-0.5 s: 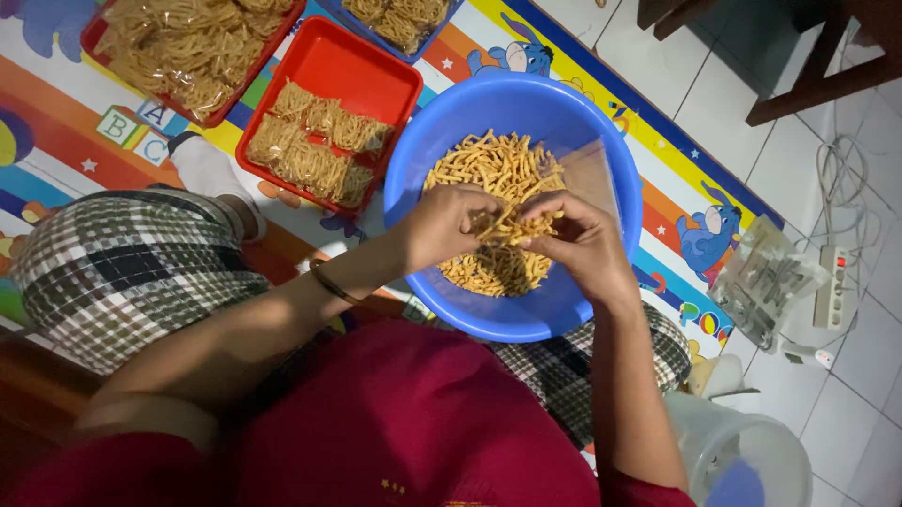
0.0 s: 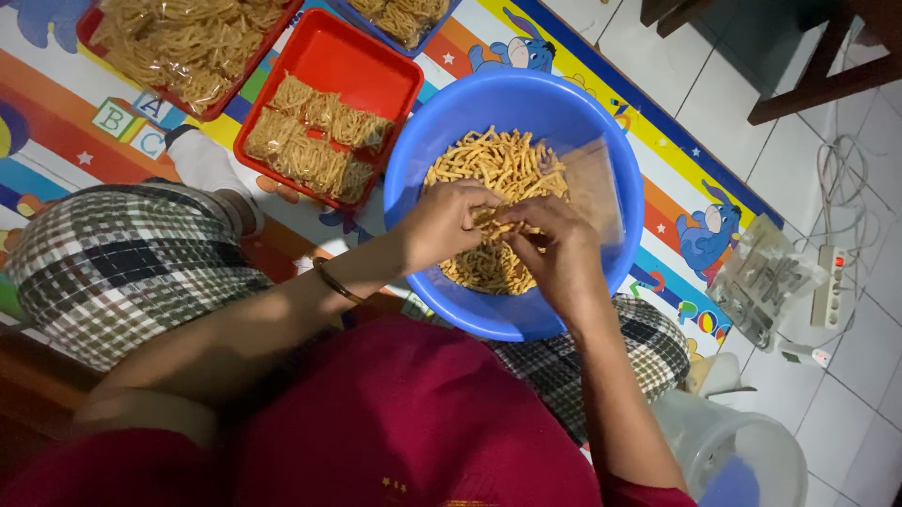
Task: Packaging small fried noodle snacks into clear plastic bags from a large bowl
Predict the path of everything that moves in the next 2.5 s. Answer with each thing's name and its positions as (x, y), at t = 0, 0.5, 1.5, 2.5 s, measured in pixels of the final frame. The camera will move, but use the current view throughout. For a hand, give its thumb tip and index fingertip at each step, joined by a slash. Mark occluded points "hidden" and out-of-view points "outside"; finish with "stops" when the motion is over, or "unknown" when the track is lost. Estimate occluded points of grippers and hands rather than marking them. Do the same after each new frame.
clear plastic bag of fried noodle snacks: (500, 225) (488, 223) (493, 223) (526, 182)
left hand: (475, 230)/(499, 205) (482, 241)/(502, 210) (480, 233)/(500, 200) (478, 159)/(498, 164)
right hand: (503, 237)/(504, 222) (502, 241)/(493, 222) (513, 216)/(486, 220) (555, 203)/(581, 166)

